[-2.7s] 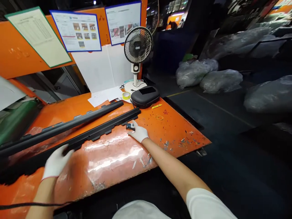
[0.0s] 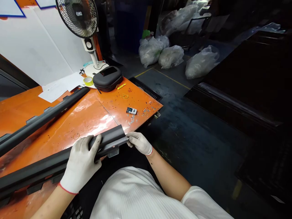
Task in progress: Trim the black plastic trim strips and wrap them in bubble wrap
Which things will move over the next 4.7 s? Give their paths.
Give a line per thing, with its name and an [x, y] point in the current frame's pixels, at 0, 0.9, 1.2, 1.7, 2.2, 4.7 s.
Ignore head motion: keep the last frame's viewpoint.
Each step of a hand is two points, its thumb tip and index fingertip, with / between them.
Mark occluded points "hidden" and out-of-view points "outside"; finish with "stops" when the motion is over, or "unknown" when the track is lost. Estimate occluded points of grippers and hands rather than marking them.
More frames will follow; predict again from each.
black plastic trim strip: [52, 166] [48, 173] [51, 171] [70, 160] [65, 161] [73, 165]
metal trimming knife: [129, 138] [130, 143] [132, 143] [145, 129] [136, 137] [137, 110]
left hand: [98, 153]/[99, 136] [93, 160]/[103, 134] [96, 158]/[103, 133] [106, 149]/[108, 131] [107, 148]/[109, 131] [51, 169]/[52, 167]
right hand: [129, 137]/[124, 138] [130, 143]/[123, 142] [134, 142]/[129, 142] [137, 128]/[138, 129] [130, 135]/[129, 135] [133, 113]/[134, 113]

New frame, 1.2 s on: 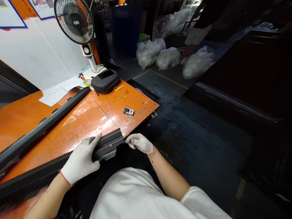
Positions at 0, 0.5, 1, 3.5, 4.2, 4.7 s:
black plastic trim strip: [50, 170] [69, 160] [64, 162] [72, 166] [57, 177] [58, 178]
metal trimming knife: [128, 142] [141, 129] [133, 137] [134, 110] [117, 154] [106, 165]
left hand: [94, 158]/[101, 134] [104, 149]/[106, 132] [105, 149]/[107, 132] [51, 170]/[52, 168] [68, 179]/[60, 171] [69, 176]/[62, 171]
right hand: [130, 141]/[126, 142] [134, 128]/[135, 129] [127, 134]/[127, 135] [130, 113]/[131, 114] [108, 150]/[110, 150] [97, 160]/[99, 164]

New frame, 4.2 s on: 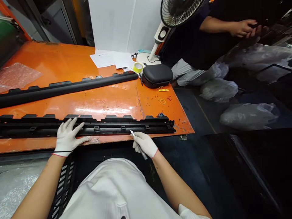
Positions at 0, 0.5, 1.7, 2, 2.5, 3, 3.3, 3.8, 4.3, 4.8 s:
black plastic trim strip: [80, 127] [80, 128] [82, 128] [90, 128] [101, 127] [100, 127] [100, 128] [100, 127] [109, 127] [125, 127]
metal trimming knife: [139, 145] [123, 146] [116, 145] [120, 133] [130, 148] [123, 147] [123, 146] [120, 147] [117, 131] [134, 131]
left hand: [87, 134]/[84, 124] [88, 133]/[84, 124] [89, 133]/[84, 124] [88, 135]/[83, 124] [77, 131]/[65, 117] [77, 131]/[66, 117] [77, 132]/[65, 117] [78, 132]/[66, 117] [77, 132]/[67, 119] [56, 125]/[34, 120]
right hand: [133, 136]/[131, 136] [117, 137]/[117, 141] [109, 139]/[108, 141] [117, 135]/[117, 133] [125, 135]/[123, 138] [117, 137]/[116, 140] [117, 137]/[115, 140] [112, 144]/[112, 150] [113, 132]/[115, 133] [130, 130]/[129, 134]

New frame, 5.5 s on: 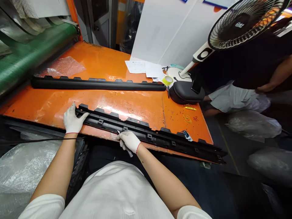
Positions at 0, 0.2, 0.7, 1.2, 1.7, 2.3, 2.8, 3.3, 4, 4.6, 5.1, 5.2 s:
black plastic trim strip: [142, 133] [142, 133] [141, 132] [141, 133] [142, 133] [143, 134] [140, 134] [140, 133] [140, 135] [138, 134] [134, 133] [134, 134]
metal trimming knife: [125, 144] [125, 138] [127, 133] [126, 132] [123, 135] [122, 131] [113, 138] [111, 131] [111, 132] [95, 138] [82, 135] [82, 135]
left hand: [88, 112]/[74, 103] [88, 112]/[75, 103] [88, 112]/[75, 103] [88, 113]/[75, 103] [89, 113]/[75, 103] [77, 113]/[79, 107] [78, 112]/[80, 109] [78, 112]/[80, 109] [78, 112]/[80, 109] [79, 115]/[82, 112] stops
right hand: [119, 137]/[117, 141] [122, 137]/[118, 136] [125, 136]/[120, 131] [124, 136]/[120, 132] [124, 135]/[121, 131] [120, 132]/[118, 133] [106, 133]/[104, 136] [110, 134]/[107, 128] [110, 134]/[108, 128] [89, 130]/[88, 133] [78, 128]/[74, 131] [78, 128]/[74, 131]

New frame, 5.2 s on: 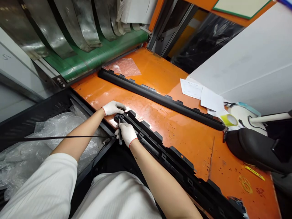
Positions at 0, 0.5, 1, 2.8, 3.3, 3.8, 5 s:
black plastic trim strip: [175, 164] [171, 161] [169, 160] [246, 212] hidden hidden [230, 178]
metal trimming knife: [120, 133] [118, 131] [116, 131] [213, 214] [252, 190] [225, 203] [211, 172]
left hand: [123, 113]/[124, 111] [123, 113]/[125, 111] [123, 113]/[124, 111] [146, 140]/[145, 139] unknown
right hand: [119, 124]/[115, 126] [115, 123]/[113, 124] [111, 124]/[109, 127] [211, 211]/[202, 202] [248, 191]/[243, 178] [219, 198]/[212, 186] [210, 173]/[206, 165]

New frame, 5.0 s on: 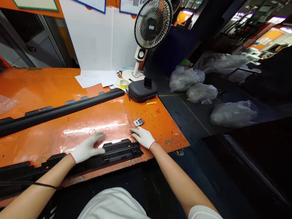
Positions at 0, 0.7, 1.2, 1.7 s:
black plastic trim strip: [57, 113] [76, 120] [64, 126] [69, 127]
metal trimming knife: [134, 131] [143, 129] [150, 128] [153, 135]
left hand: [103, 147]/[103, 132] [80, 122]/[81, 112] [66, 129]/[69, 129] [87, 135]/[90, 128]

